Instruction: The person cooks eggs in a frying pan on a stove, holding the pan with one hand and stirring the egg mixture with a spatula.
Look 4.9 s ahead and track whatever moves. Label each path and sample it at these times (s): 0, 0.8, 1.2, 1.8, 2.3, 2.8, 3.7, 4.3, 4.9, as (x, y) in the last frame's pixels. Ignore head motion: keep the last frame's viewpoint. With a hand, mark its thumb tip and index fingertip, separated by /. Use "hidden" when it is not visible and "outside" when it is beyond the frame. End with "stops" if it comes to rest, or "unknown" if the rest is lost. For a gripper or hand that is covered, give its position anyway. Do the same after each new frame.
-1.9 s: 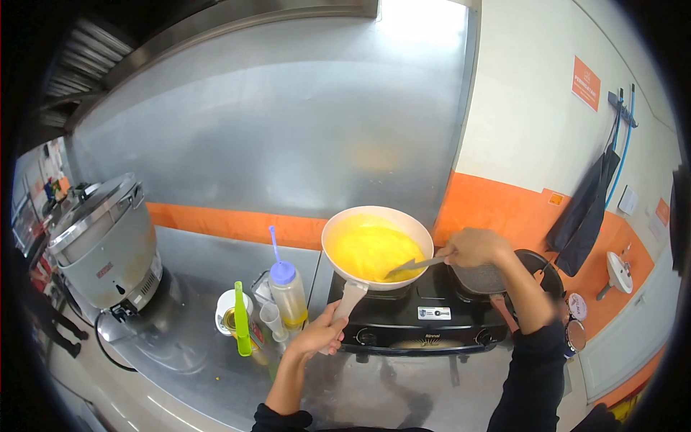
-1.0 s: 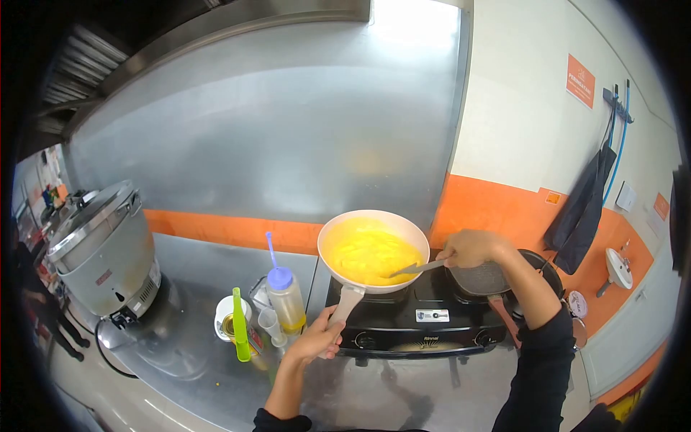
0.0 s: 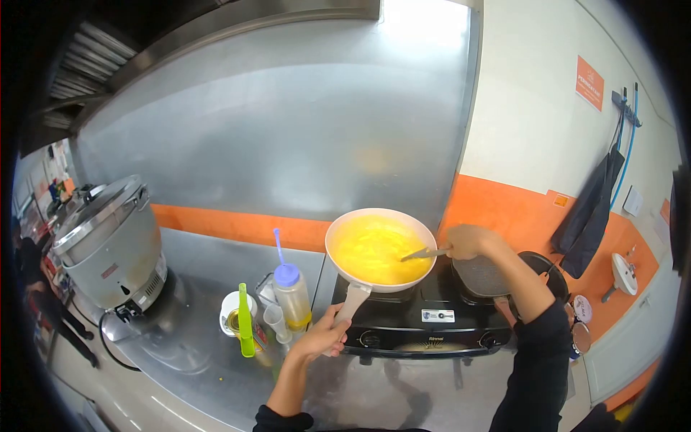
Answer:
gray spatula: (426, 254) (380, 233) (404, 256) (382, 251) (382, 256) (405, 269) (399, 263) (399, 244) (423, 260)
left hand: (351, 322)/(345, 307) (350, 323)/(346, 307) (350, 322)/(345, 307) (350, 323)/(345, 307) (350, 323)/(345, 307) (350, 322)/(344, 308) (350, 323)/(345, 311) (349, 321)/(348, 310) (353, 345)/(335, 319)
right hand: (445, 251)/(441, 249) (403, 241)/(401, 236) (430, 254)/(425, 252) (400, 253)/(401, 251) (408, 260)/(402, 256) (436, 264)/(429, 261) (429, 263)/(420, 258) (418, 247)/(418, 245) (448, 267)/(450, 259)

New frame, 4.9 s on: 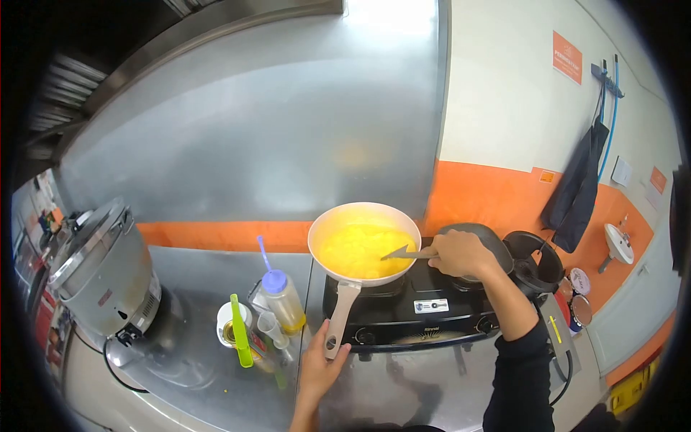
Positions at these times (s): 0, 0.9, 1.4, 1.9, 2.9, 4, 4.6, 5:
gray spatula: (407, 254) (371, 236) (401, 252) (360, 226) (387, 228) (371, 256) (360, 249) (411, 253)
left hand: (346, 346)/(325, 321) (345, 345)/(328, 318) (347, 330)/(330, 310) stops
right hand: (433, 259)/(435, 251) (394, 245)/(392, 240) (433, 242)/(424, 241) (383, 241)/(381, 238) (412, 230)/(407, 227) (404, 256)/(391, 251) (390, 257)/(380, 249) (442, 247)/(429, 247)

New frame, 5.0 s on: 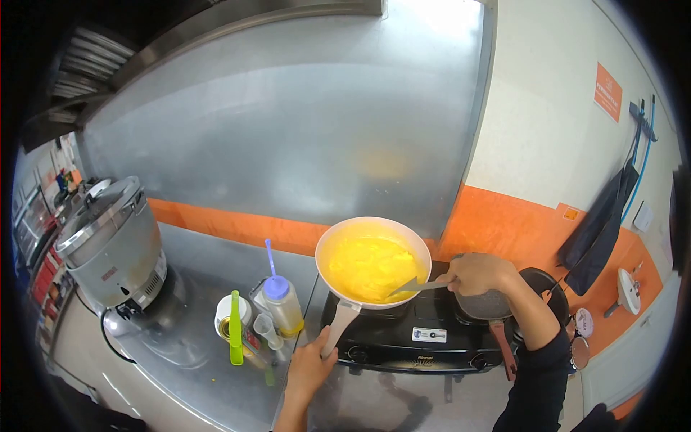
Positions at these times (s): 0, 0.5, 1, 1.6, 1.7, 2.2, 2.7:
gray spatula: (417, 286) (380, 249) (415, 264) (373, 264) (372, 255) (387, 289) (391, 256)
right hand: (449, 287)/(436, 283) (412, 260)/(402, 253) (446, 274)/(436, 269) (401, 281)/(393, 272) (391, 276)/(385, 265) (426, 297)/(410, 287) (415, 272)/(406, 265)

